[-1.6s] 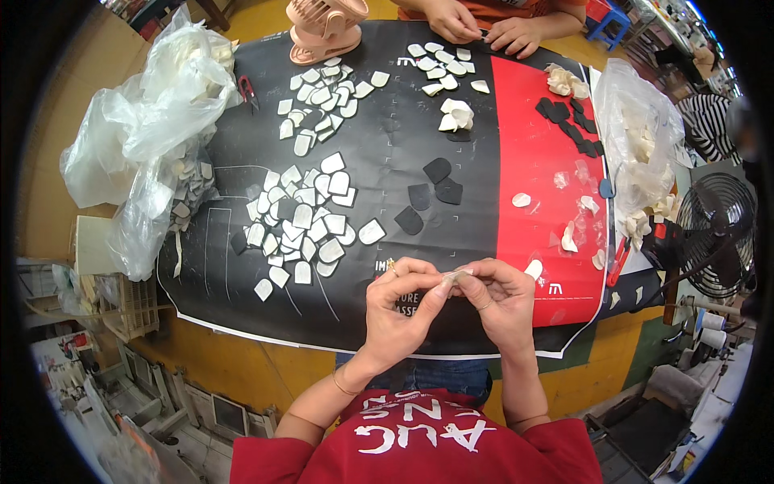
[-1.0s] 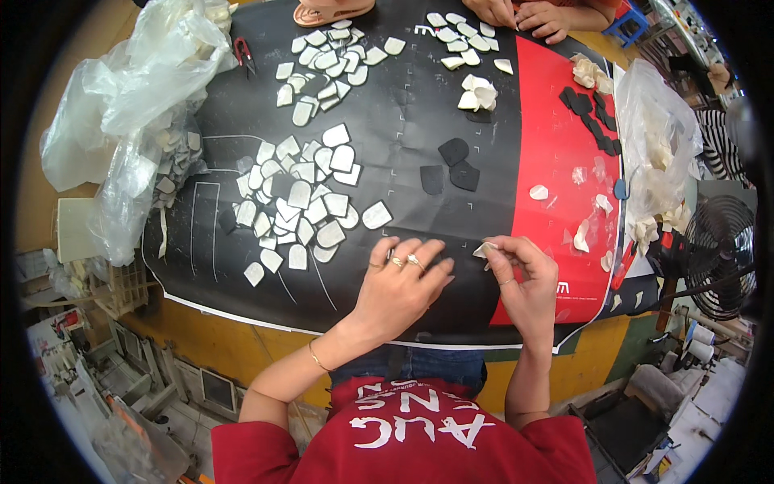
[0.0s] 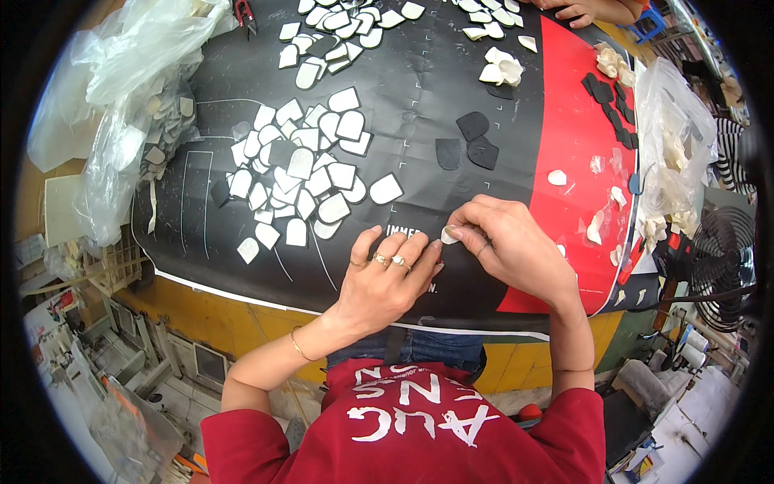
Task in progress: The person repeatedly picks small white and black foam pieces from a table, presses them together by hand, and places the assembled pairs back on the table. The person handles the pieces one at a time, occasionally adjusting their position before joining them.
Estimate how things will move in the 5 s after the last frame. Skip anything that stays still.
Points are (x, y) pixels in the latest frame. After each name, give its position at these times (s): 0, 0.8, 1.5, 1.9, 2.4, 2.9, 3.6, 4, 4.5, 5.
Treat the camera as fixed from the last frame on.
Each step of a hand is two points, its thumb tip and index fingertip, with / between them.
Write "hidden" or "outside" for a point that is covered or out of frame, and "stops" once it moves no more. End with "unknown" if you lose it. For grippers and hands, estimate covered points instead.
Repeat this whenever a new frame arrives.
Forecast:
white foam piece: (449, 235) (448, 233) (450, 229) (452, 222) (394, 212) stops
white foam piece: (558, 178) (558, 178) (558, 178) (558, 178) (558, 178) (558, 178) (518, 208) (476, 239) (482, 236) (507, 242)
left hand: (427, 266)/(436, 246) (427, 266)/(438, 242) (420, 272)/(438, 243) (427, 264)/(437, 236) (376, 226)/(368, 193) (497, 230)/(493, 193) (510, 231)/(504, 212) (474, 240)/(475, 210) (475, 236)/(474, 206) (456, 281)/(467, 249)
right hand: (456, 229)/(458, 224) (455, 228)/(457, 223) (449, 224)/(465, 205) (466, 194)/(478, 189) (546, 198)/(556, 189) (523, 218)/(532, 209) (526, 226)/(532, 222) (473, 277)/(498, 242) (492, 241)/(492, 223) (519, 243)/(515, 222)

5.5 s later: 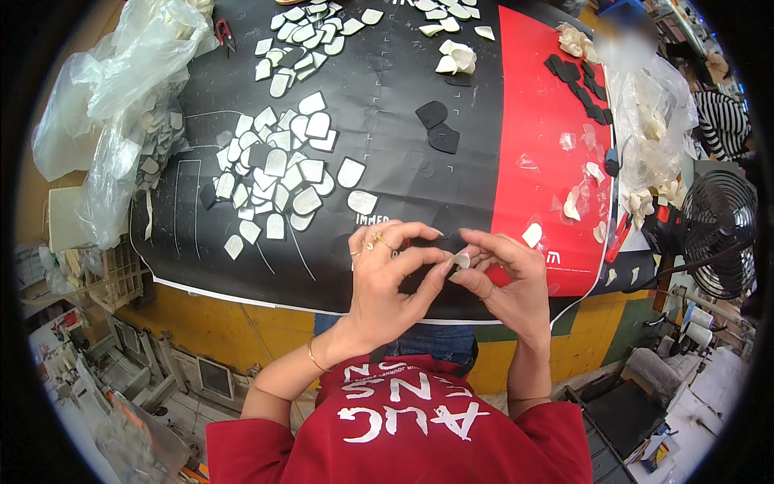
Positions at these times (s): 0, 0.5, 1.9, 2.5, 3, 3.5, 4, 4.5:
white foam piece: (461, 260) (451, 230) (445, 231) (445, 229) (449, 225) (439, 219) (366, 181) (366, 182)
black foam piece: (444, 139) (444, 139) (444, 139) (444, 139) (444, 139) (444, 139) (446, 151) (461, 222)
left hand: (440, 267)/(439, 257) (424, 260)/(429, 245) (427, 260)/(433, 235) (426, 260)/(432, 234) (429, 259)/(429, 233) (420, 253)/(419, 222) (389, 229)/(378, 195) (433, 222)/(430, 206)
right hand: (461, 262)/(460, 235) (456, 226)/(459, 221) (450, 227)/(457, 223) (452, 223)/(461, 224) (463, 205)/(480, 198) (467, 184)/(480, 176) (457, 159)/(463, 154) (469, 222)/(476, 217)

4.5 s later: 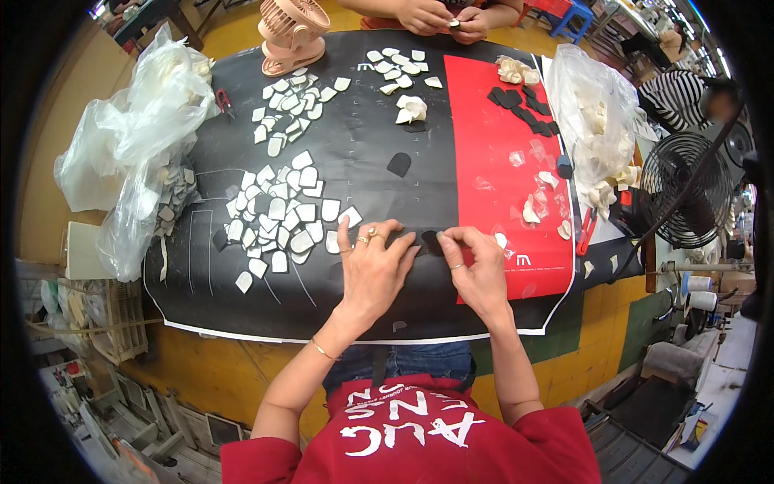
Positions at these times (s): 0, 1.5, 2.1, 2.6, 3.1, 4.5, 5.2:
thin white piece: hidden hidden hidden hidden (450, 205) (463, 189) (461, 189)
left hand: (412, 248)/(406, 235) (401, 258)/(399, 249) (404, 260)/(400, 238) (405, 255)/(401, 236) (422, 230)/(422, 226) (436, 218)/(439, 207) (437, 215)/(439, 206)
right hand: (440, 242)/(446, 238) (494, 114)/(501, 102) (453, 110)/(461, 96) (437, 131)/(438, 127) (434, 217)/(441, 202) (453, 221)/(453, 214) (451, 218)/(452, 215)

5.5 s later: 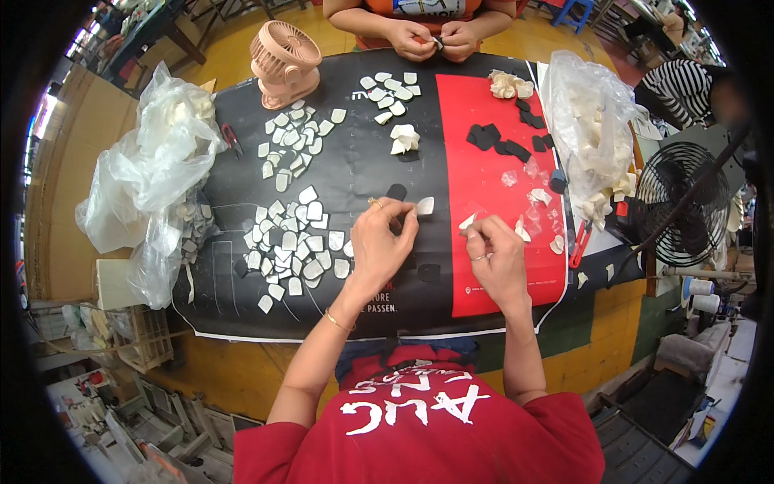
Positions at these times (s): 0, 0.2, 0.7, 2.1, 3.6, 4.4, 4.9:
white foam piece: (489, 263) (489, 263) (487, 261) (458, 250) (459, 244) stops
thin white piece: (467, 221) (455, 201) stops
left hand: (415, 214)/(411, 206) (422, 218)/(415, 200) (458, 268)/(461, 256) (448, 271)/(456, 256) (451, 264)/(454, 252) (449, 261)/(453, 251) (446, 257)/(449, 250)
right hand: (467, 229)/(468, 231) (479, 224)/(491, 229) (488, 269)/(499, 261) (467, 269)/(466, 261) (465, 260)/(465, 254) stops

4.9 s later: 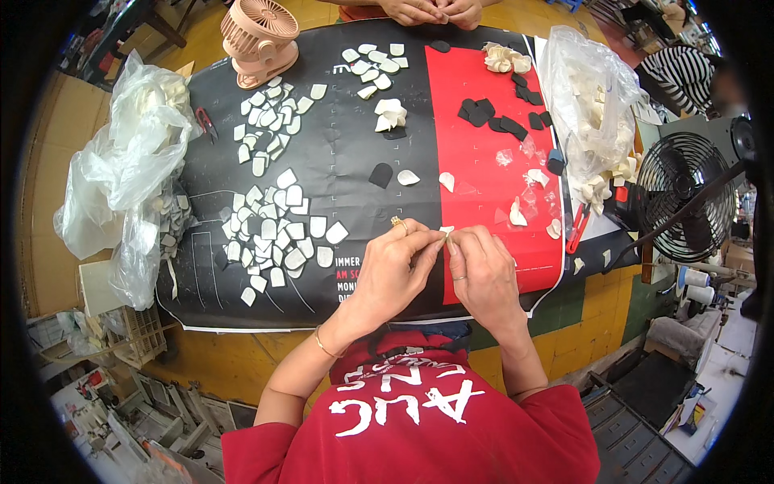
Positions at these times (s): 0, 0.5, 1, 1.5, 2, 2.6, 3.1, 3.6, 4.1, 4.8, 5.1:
white foam piece: (446, 230) (457, 235) (546, 215) stops
white foam piece: (518, 214) (518, 214) (518, 214) (524, 218) (548, 249) (465, 230) (423, 223) (418, 222) (413, 219) (440, 214) (431, 215)
left hand: (437, 243)/(440, 236) (449, 247)/(450, 240) (523, 259)/(525, 245) (507, 208)/(516, 199) (521, 217)/(525, 208) (445, 228)/(451, 214) (408, 236)/(410, 219) (408, 236)/(410, 220) (399, 221)/(404, 214) (429, 227)/(432, 212) (412, 218)/(413, 208)
right hand: (451, 245)/(453, 239) (469, 252)/(473, 246) (551, 257)/(556, 245) (526, 227)/(529, 218) (549, 248)/(549, 238) (475, 220)/(488, 210) (426, 235)/(424, 229) (424, 233)/(424, 227) (426, 233)/(428, 226) (446, 227)/(447, 221) (450, 232)/(451, 226)

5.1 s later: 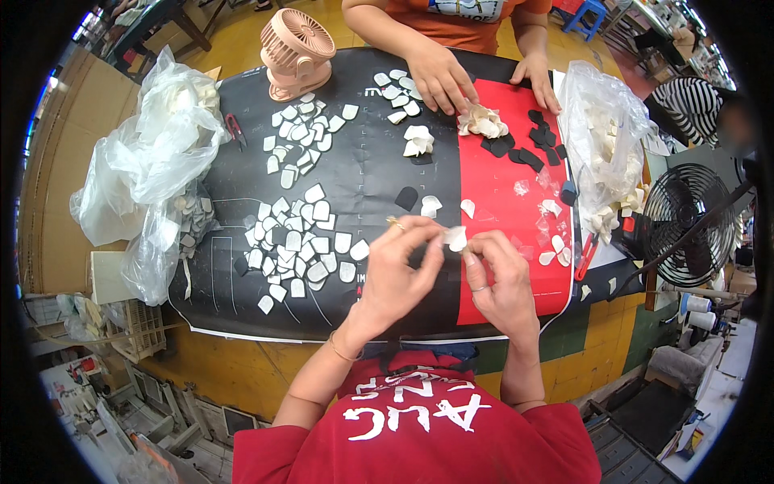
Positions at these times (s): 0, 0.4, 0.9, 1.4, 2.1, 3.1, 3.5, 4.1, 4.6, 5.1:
white foam piece: (456, 238) (425, 250) (450, 299) (440, 287) (440, 286) (441, 285) (441, 286) (421, 305) (365, 275) (365, 275)
thin white piece: (468, 208) (468, 208) (468, 208) (468, 208) (468, 208) (468, 208) (468, 208) (468, 208) (418, 275) (408, 308)
left hand: (436, 240)/(437, 230) (405, 250)/(410, 247) (421, 308)/(424, 293) (417, 305)/(427, 285) (419, 305)/(427, 286) (411, 306)/(426, 285) (411, 305)/(425, 285) (403, 321)/(405, 301) (409, 321)/(404, 292) (405, 319)/(411, 309)
right hand: (470, 255)/(471, 250) (463, 250)/(475, 251) (449, 300)/(450, 291) (443, 286)/(446, 282) (443, 285)/(446, 282) (437, 283)/(448, 278) (442, 282)/(463, 274) (464, 262)/(479, 256) (431, 295)/(429, 283) (407, 324)/(425, 295)

